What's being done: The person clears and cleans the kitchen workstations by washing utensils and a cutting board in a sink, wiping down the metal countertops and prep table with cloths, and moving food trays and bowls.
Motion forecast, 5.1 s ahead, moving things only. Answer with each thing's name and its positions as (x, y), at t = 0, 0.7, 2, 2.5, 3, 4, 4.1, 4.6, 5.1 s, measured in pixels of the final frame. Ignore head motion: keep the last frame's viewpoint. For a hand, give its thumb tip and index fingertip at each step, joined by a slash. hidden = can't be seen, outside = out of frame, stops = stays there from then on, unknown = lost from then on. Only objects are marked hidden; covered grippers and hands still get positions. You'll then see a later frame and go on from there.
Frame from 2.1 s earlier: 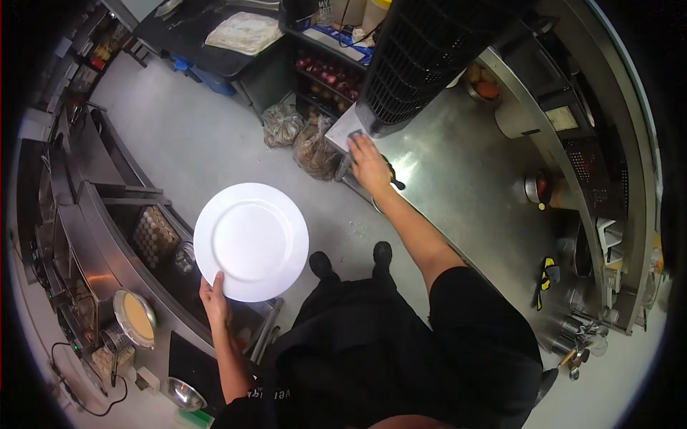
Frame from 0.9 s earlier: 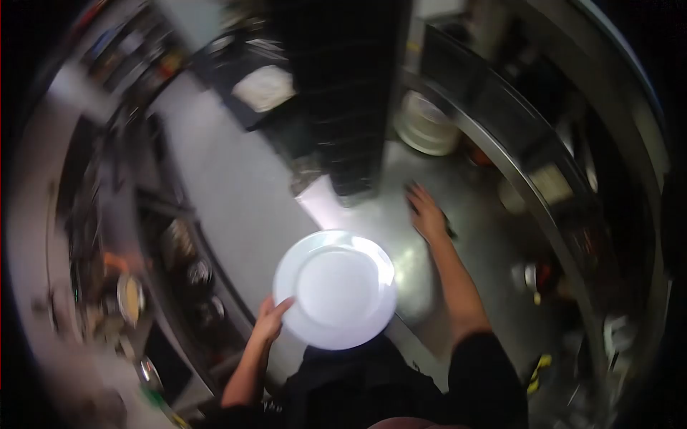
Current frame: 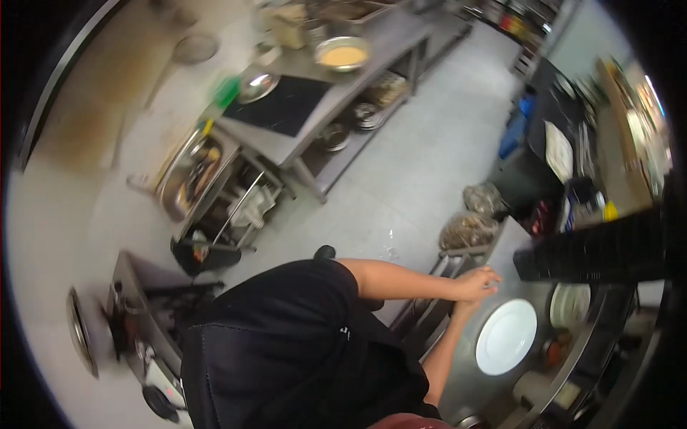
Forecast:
dark grey cleaning cloth with yellow underside: (310, 297) (183, 178) (167, 187) (160, 179) (174, 186) (164, 185) (164, 189) (161, 182) (182, 173)
left hand: (491, 289)/(495, 279) (167, 198)/(163, 197) (151, 173)/(162, 173) (155, 181)/(160, 180) (161, 182)/(171, 180) (163, 192)/(158, 185) (165, 201)/(163, 197) (153, 176)/(157, 174) (181, 175)/(179, 179)
right hand: (464, 282)/(469, 278) (182, 159)/(187, 167) (155, 186)/(155, 182) (154, 160)/(155, 163) (156, 174)/(162, 179) (166, 169)/(163, 176) (159, 171)/(162, 174) (162, 174)/(160, 177) (177, 184)/(179, 186)

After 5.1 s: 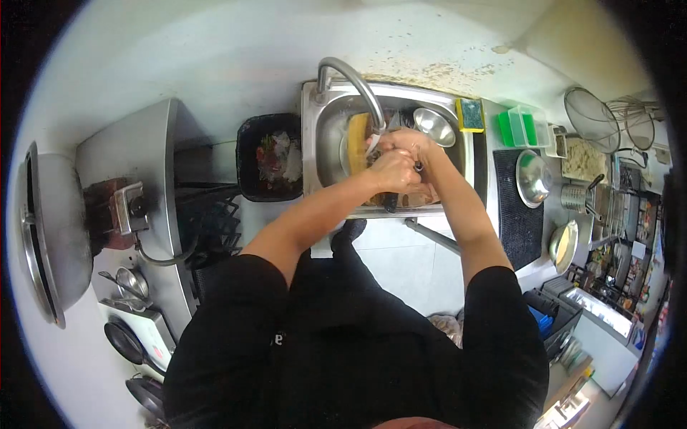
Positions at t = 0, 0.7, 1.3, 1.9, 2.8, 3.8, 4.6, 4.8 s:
dark grey cleaning cloth with yellow underside: (413, 164) (371, 157) (358, 151) (382, 149) (392, 149) (412, 158) hidden hidden
left hand: (419, 187)/(408, 179) (373, 171)/(375, 151) (345, 148)/(334, 137) (374, 154)/(369, 128) (338, 89)/(334, 82) (434, 137)/(433, 131) (438, 193)/(434, 180) (437, 193)/(432, 179)
right hand: (377, 145)/(377, 148) (367, 137)/(368, 140) (384, 131)/(392, 132) (417, 144)/(387, 134) (409, 127)/(407, 126) (405, 122)/(393, 122) (398, 142)/(395, 139) (393, 136)/(392, 135)

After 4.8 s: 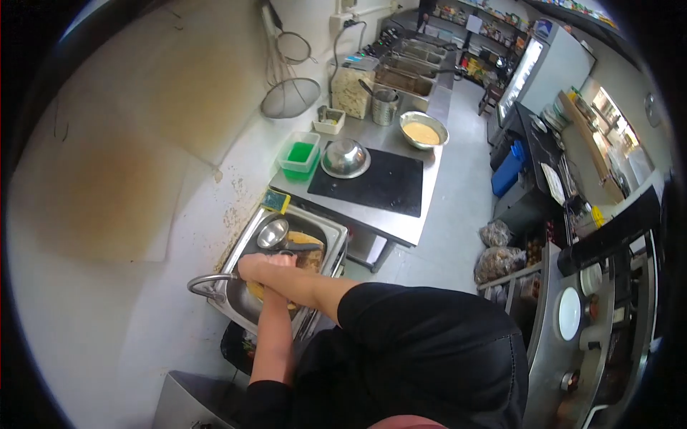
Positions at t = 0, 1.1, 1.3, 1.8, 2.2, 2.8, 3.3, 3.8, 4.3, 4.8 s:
dark grey cleaning cloth with yellow underside: hidden (555, 131) (550, 125) (547, 90) (548, 100) (525, 86) (519, 76) (527, 73) (527, 74) (524, 81)
left hand: (296, 262)/(287, 261) (478, 159)/(470, 147) (490, 153)/(481, 148) (523, 123)/(521, 113) (520, 110)/(520, 111) (496, 89)/(497, 90) (496, 94)/(492, 93) (514, 95)/(514, 100) (516, 91)/(513, 92) unknown
right hand: (247, 275)/(249, 273) (494, 148)/(479, 148) (497, 137)/(493, 133) (524, 116)/(521, 111) (551, 112)/(549, 112) (525, 113)/(524, 115) (523, 105)/(524, 105) (515, 95)/(516, 95) (524, 96)/(523, 100) (525, 101)/(524, 103)

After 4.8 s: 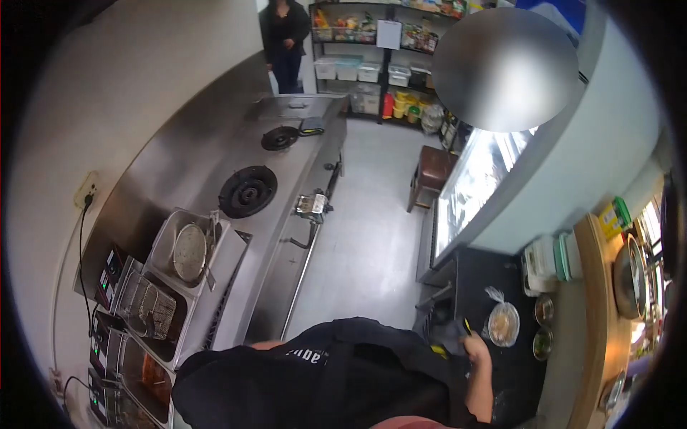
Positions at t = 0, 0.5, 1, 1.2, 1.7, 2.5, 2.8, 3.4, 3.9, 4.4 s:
dark grey cleaning cloth with yellow underside: (455, 337) (478, 366) hidden hidden hidden hidden hidden (480, 342) stops
right hand: (459, 339)/(458, 336) (458, 362)/(465, 365) (442, 285)/(443, 285) (430, 248)/(427, 247) (396, 137)/(392, 139) (414, 41)/(419, 33) (417, 32)/(420, 27) (375, 117)/(368, 121) (384, 136)/(379, 141) (397, 123)/(393, 127)

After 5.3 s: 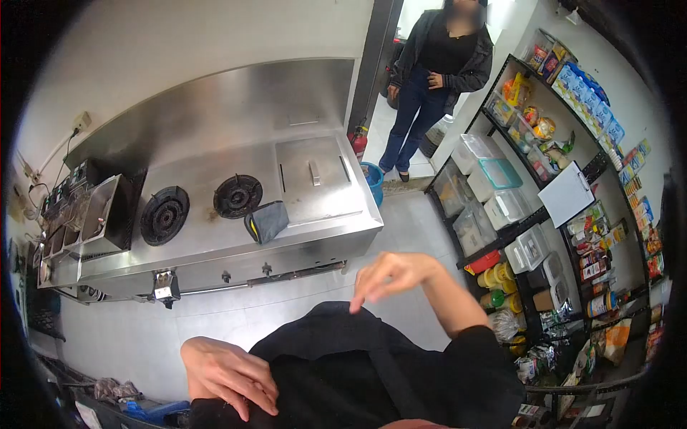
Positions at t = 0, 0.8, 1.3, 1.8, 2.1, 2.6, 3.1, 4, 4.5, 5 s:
left hand: (246, 416)/(270, 411) outside outside (188, 314)/(195, 314) (254, 355)/(253, 356) (243, 350)/(238, 351) (244, 327)/(235, 326) (143, 338)/(170, 350) (115, 383)/(119, 364) (146, 350)/(168, 332)
right hand: (375, 304)/(355, 303) outside outside (399, 206)/(379, 194) (373, 329)/(374, 329) (366, 297)/(368, 293) (340, 298)/(333, 289) (224, 333)/(199, 316) (163, 354)/(130, 316) (207, 339)/(183, 329)

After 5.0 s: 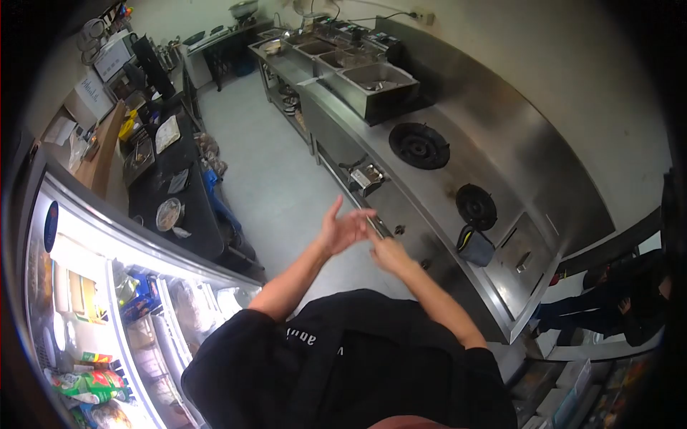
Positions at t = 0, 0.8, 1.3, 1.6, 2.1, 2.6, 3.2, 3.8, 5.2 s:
left hand: (337, 196)/(373, 214) (365, 159)/(402, 193) (354, 279)/(347, 270) (347, 276)/(339, 269) (341, 273)/(331, 269) (444, 182)/(442, 214) (481, 229)/(474, 254) (444, 259)/(429, 269) (367, 287)/(361, 284)
right hand: (371, 251)/(369, 223) (400, 223)/(411, 192) (437, 305)/(437, 295) (447, 276)/(447, 253) (468, 145)/(465, 137) (490, 261)/(506, 220) (473, 301)/(494, 272) (515, 346)/(509, 343) (443, 355)/(445, 348)

